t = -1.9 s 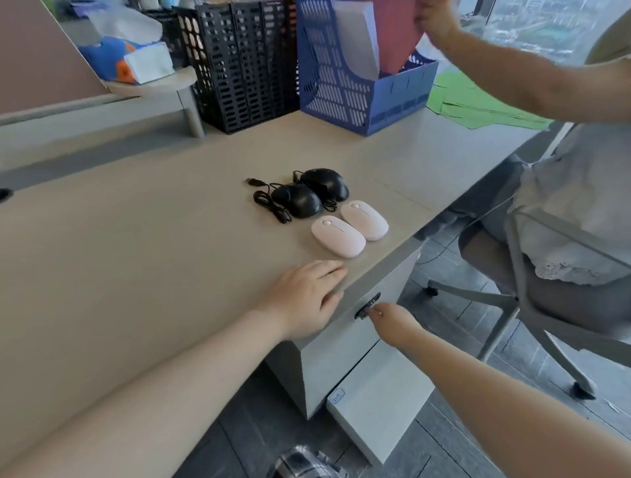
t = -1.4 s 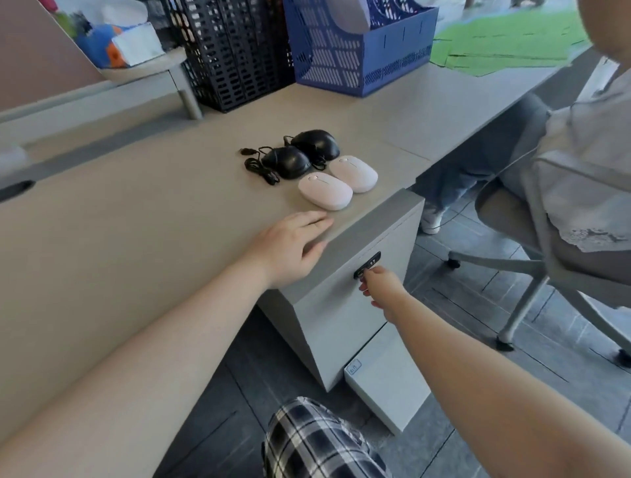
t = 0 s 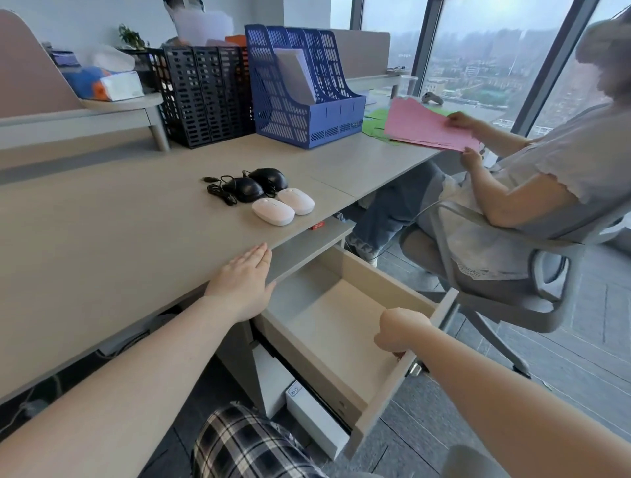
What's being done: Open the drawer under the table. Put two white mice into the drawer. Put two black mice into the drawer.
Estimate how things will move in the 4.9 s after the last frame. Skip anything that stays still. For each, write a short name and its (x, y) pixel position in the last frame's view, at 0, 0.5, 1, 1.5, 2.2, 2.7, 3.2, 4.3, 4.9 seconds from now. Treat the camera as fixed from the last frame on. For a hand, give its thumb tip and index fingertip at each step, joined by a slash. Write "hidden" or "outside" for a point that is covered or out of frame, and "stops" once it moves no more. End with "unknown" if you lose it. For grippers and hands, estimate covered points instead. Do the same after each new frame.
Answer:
white wireless mouse: (273, 211) (273, 211) (276, 212) (276, 212) (316, 258) (317, 306) (315, 315) (308, 312) (308, 312)
white wireless mouse: (296, 201) (296, 201) (296, 201) (294, 198) (340, 244) (337, 289) (326, 297) stops
left hand: (276, 273)/(268, 239) (274, 245)/(271, 226) (294, 227)/(263, 202) (301, 219)/(262, 189) (339, 266)/(308, 231) (333, 313)/(306, 278) (324, 325)/(301, 290) (297, 242)/(295, 243) (262, 211)/(238, 180)
right hand: (386, 335)/(394, 345) (339, 291)/(348, 301) (303, 207)/(312, 196) (290, 199)/(304, 194) (333, 249)/(346, 246) (334, 298)/(340, 285) (322, 305)/(330, 293) (319, 228)/(327, 244) (268, 188)/(276, 168)

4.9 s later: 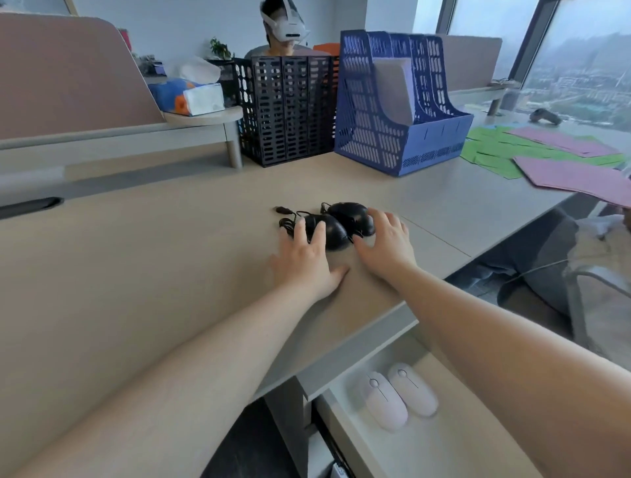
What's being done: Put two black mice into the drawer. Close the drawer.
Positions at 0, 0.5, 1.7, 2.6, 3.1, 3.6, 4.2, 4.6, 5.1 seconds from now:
light wooden drawer: (434, 429) (434, 429) (434, 429) (434, 429) (434, 429) (434, 429) (446, 453) (414, 418) (391, 387)
black wired mouse: (323, 232) (319, 231) (457, 434) outside outside outside stops
black wired mouse: (351, 219) (347, 221) (489, 380) (481, 445) (462, 448) (475, 461) (398, 381) stops
left hand: (345, 266)/(319, 221) (344, 244)/(331, 225) (429, 407)/(445, 381) outside/(461, 467) outside/(449, 477) (453, 470)/(443, 445) (436, 383)/(421, 367) (386, 314)/(369, 275) (345, 279)/(328, 254)
right hand: (356, 235)/(367, 209) (344, 231)/(346, 203) (493, 405)/(484, 359) (482, 462)/(475, 431) outside/(453, 428) (476, 463)/(474, 438) outside/(594, 428) (505, 402)/(551, 392) (456, 359)/(443, 361)

